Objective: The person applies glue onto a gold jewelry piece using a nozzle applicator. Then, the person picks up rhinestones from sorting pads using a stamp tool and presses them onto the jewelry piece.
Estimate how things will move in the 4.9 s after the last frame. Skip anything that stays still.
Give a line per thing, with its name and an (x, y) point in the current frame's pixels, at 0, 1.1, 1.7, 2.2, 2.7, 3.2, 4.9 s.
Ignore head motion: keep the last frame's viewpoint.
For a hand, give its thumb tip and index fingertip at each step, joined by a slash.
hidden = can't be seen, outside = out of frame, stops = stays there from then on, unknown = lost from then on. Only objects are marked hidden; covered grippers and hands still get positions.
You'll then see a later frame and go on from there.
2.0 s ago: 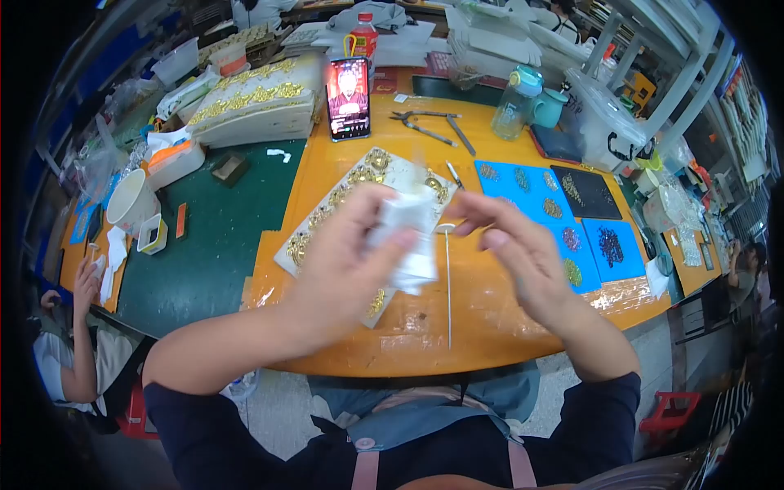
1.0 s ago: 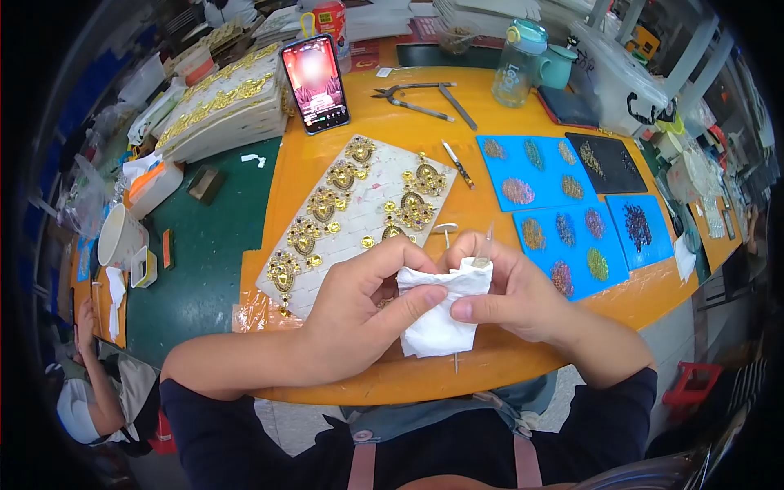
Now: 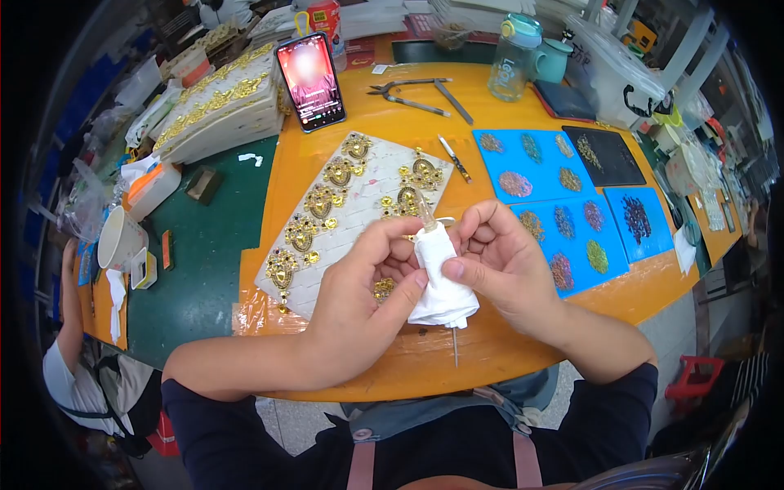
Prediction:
glue applicator wrapped in white tissue: (440, 277) (435, 255) (464, 220) (414, 228) (435, 238) (437, 246) (428, 271)
left hand: (424, 275)/(420, 241) (427, 271)/(430, 242) (424, 385)/(449, 362) (416, 405)/(450, 380) (422, 407)/(458, 377) (422, 403)/(455, 373) (424, 399)/(454, 368)
right hand: (447, 266)/(459, 234) (440, 281)/(440, 244) (469, 229)/(458, 202) (424, 232)/(414, 191) (442, 243)/(431, 220) (447, 256)/(431, 233) (422, 281)/(417, 257)

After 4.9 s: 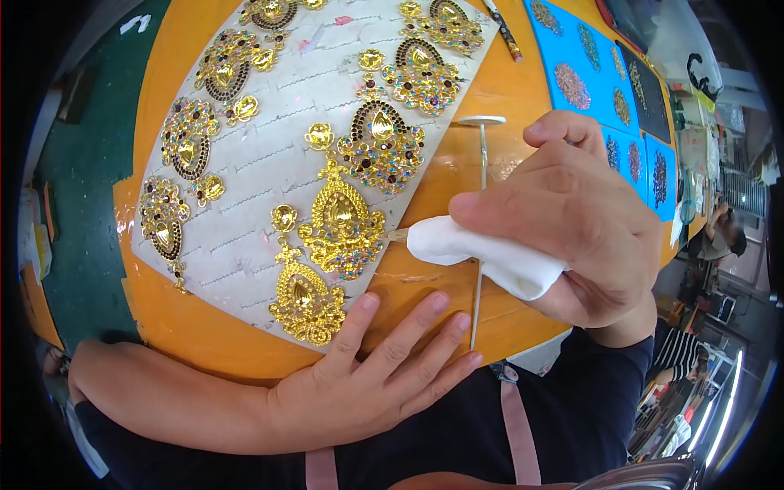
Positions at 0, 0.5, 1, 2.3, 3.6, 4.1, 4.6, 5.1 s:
glue applicator wrapped in white tissue: (480, 251) (479, 241) (483, 240) (470, 247) (468, 241) (482, 212) (466, 228) (494, 201)
right hand: (457, 259)/(462, 217) (469, 252)/(462, 208) (477, 260)/(462, 205) (469, 264)/(450, 218) (468, 260)/(450, 214) (496, 231)/(472, 176) (459, 240)/(448, 192) (510, 219)/(483, 170)

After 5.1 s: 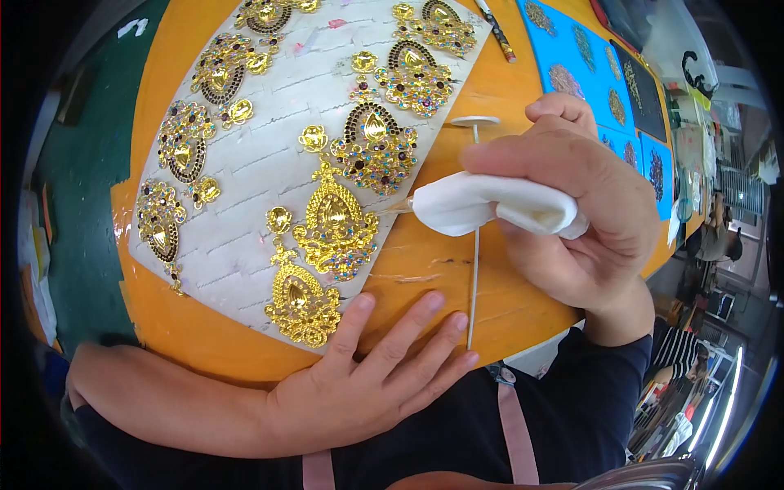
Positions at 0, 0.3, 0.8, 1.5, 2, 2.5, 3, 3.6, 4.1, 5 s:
glue applicator wrapped in white tissue: (488, 200) (481, 207) (481, 204) (479, 207) (480, 213) (483, 315) (131, 272) (75, 280) (77, 299) (77, 299)
rhinestone stamp tool (thin rod with white disc): (474, 121) (474, 121) (474, 121) (474, 121) (474, 121) (474, 121) (474, 121) (474, 121) (701, 177) (588, 23)
right hand: (505, 218)/(476, 169) (490, 217)/(466, 171) (486, 211)/(466, 167) (490, 213)/(465, 171) (491, 221)/(472, 178) (539, 352)/(565, 382) (527, 380)/(501, 456) (487, 196)/(518, 182) (680, 182)/(670, 169) (589, 32)/(585, 27)

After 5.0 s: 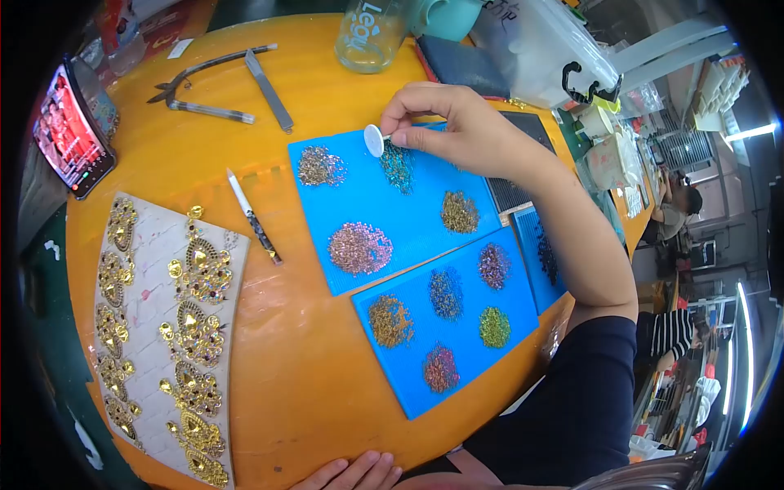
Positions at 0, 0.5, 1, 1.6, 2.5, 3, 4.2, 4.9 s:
rhinestone stamp tool (thin rod with white disc): (375, 141) (371, 147) (358, 150) (352, 150) (419, 127) (417, 129) (482, 155) (494, 172)
right hand: (395, 140)/(391, 133) (391, 146)/(387, 138) (380, 149)/(373, 142) (374, 148)/(369, 142) (435, 126)/(429, 122) (432, 127)/(427, 123) (493, 156)/(488, 152) (506, 173)/(499, 170)

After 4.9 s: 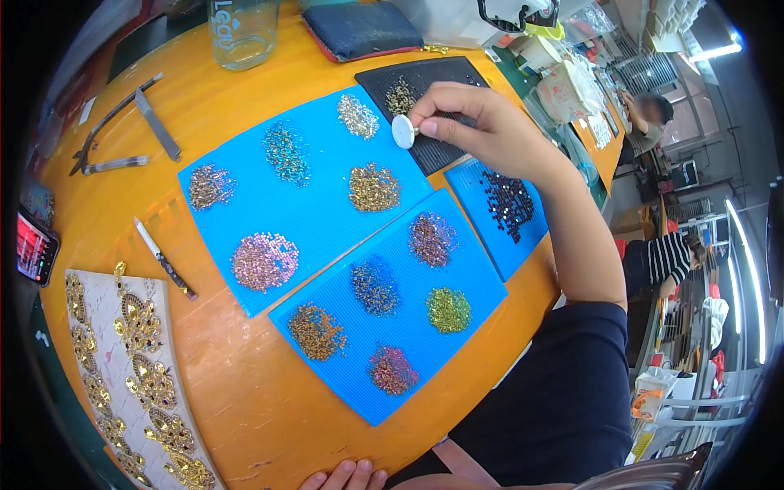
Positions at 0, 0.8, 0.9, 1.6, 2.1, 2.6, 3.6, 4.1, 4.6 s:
rhinestone stamp tool (thin rod with white disc): (403, 131) (413, 120) (406, 115) (385, 119) (396, 118) (394, 118) (395, 122) (391, 127) (399, 131)
right hand: (420, 128)/(413, 127) (432, 121)/(425, 115) (428, 113)/(422, 107) (401, 116)/(396, 111) (412, 117)/(404, 112) (412, 115)/(405, 110) (411, 120)/(405, 115) (408, 123)/(401, 119) (416, 127)/(410, 124)

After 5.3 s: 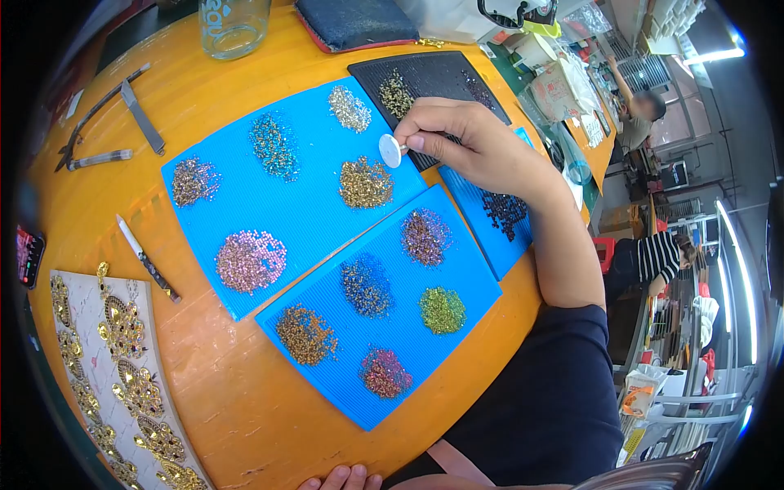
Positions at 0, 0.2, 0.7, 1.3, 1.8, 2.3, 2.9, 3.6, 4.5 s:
rhinestone stamp tool (thin rod with white disc): (391, 151) (395, 146) (286, 233) (278, 233) (277, 232) (279, 325) outside (193, 488) (202, 483)
right hand: (406, 141)/(400, 144) (413, 138)/(404, 140) (309, 221)/(301, 214) (301, 218)/(289, 216) (300, 213)/(285, 213) (298, 317)/(290, 308) outside (204, 486)/(184, 487) (219, 484)/(192, 479)

